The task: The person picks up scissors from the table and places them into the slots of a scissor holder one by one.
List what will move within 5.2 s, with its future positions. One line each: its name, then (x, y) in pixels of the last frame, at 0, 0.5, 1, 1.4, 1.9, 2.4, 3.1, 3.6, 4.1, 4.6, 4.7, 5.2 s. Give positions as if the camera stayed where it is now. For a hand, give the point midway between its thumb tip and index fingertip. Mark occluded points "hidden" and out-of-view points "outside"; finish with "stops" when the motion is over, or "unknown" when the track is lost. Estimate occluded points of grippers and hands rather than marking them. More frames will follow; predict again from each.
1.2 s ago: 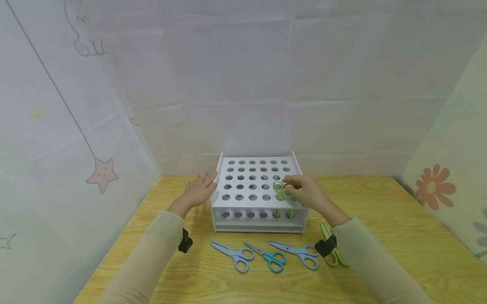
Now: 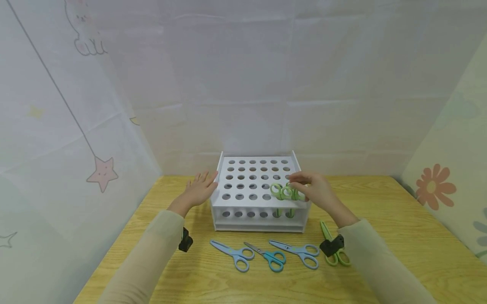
right hand: (295, 183) (304, 179) (312, 179) (317, 182) (325, 187) (330, 195) (335, 207) (337, 215) (339, 223) (339, 232) (339, 233) (338, 238)

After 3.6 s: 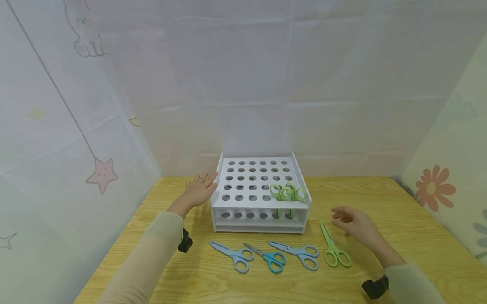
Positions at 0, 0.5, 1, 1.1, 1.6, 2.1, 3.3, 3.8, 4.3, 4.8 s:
light green scissors: (332, 247) (332, 247) (332, 247) (332, 247) (332, 247) (332, 247) (332, 242) (333, 234) (337, 223) (340, 211)
right hand: (337, 216) (339, 224) (339, 233) (339, 234) (338, 239) (333, 243) (335, 242) (336, 233) (340, 222) (344, 212)

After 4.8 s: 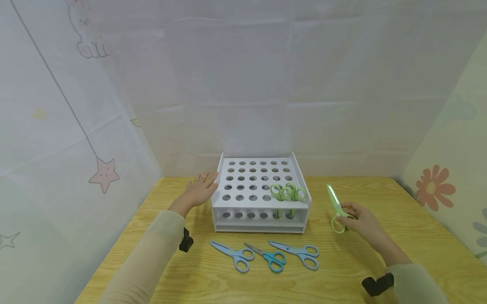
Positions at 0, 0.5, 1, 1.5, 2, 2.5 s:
light green scissors: (339, 210) (337, 203) (334, 196) (327, 188) (321, 182) (315, 177)
right hand: (344, 212) (342, 203) (337, 196) (333, 191) (328, 185) (321, 181)

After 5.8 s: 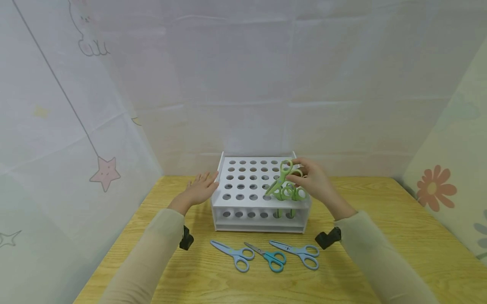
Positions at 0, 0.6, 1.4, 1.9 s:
light green scissors: (282, 178) (278, 182) (273, 187) (269, 190)
right hand: (292, 172) (286, 173) (280, 179) (275, 183)

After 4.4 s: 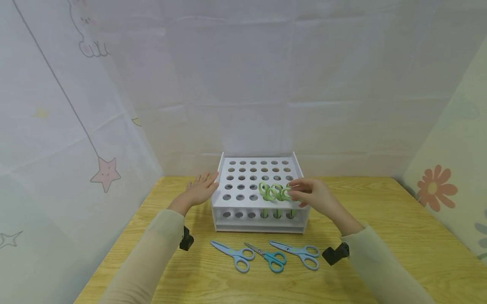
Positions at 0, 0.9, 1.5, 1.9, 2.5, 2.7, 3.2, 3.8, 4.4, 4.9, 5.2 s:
right hand: (295, 191) (305, 207) (309, 216) (310, 220) (311, 228) (311, 231) (310, 239) (312, 245) (312, 253) stops

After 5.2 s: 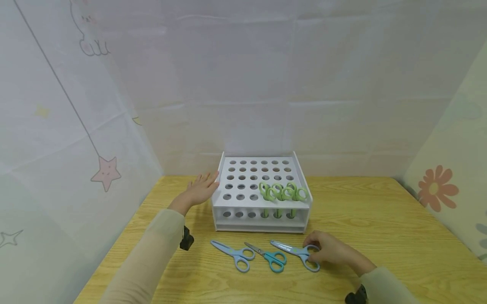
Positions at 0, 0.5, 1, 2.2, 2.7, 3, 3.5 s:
light blue scissors: (298, 252) (298, 248) (297, 242) (294, 215) (292, 200) (291, 194) (289, 185)
right hand: (311, 256) (311, 252) (310, 244) (307, 214) (306, 200) (304, 192) (301, 183)

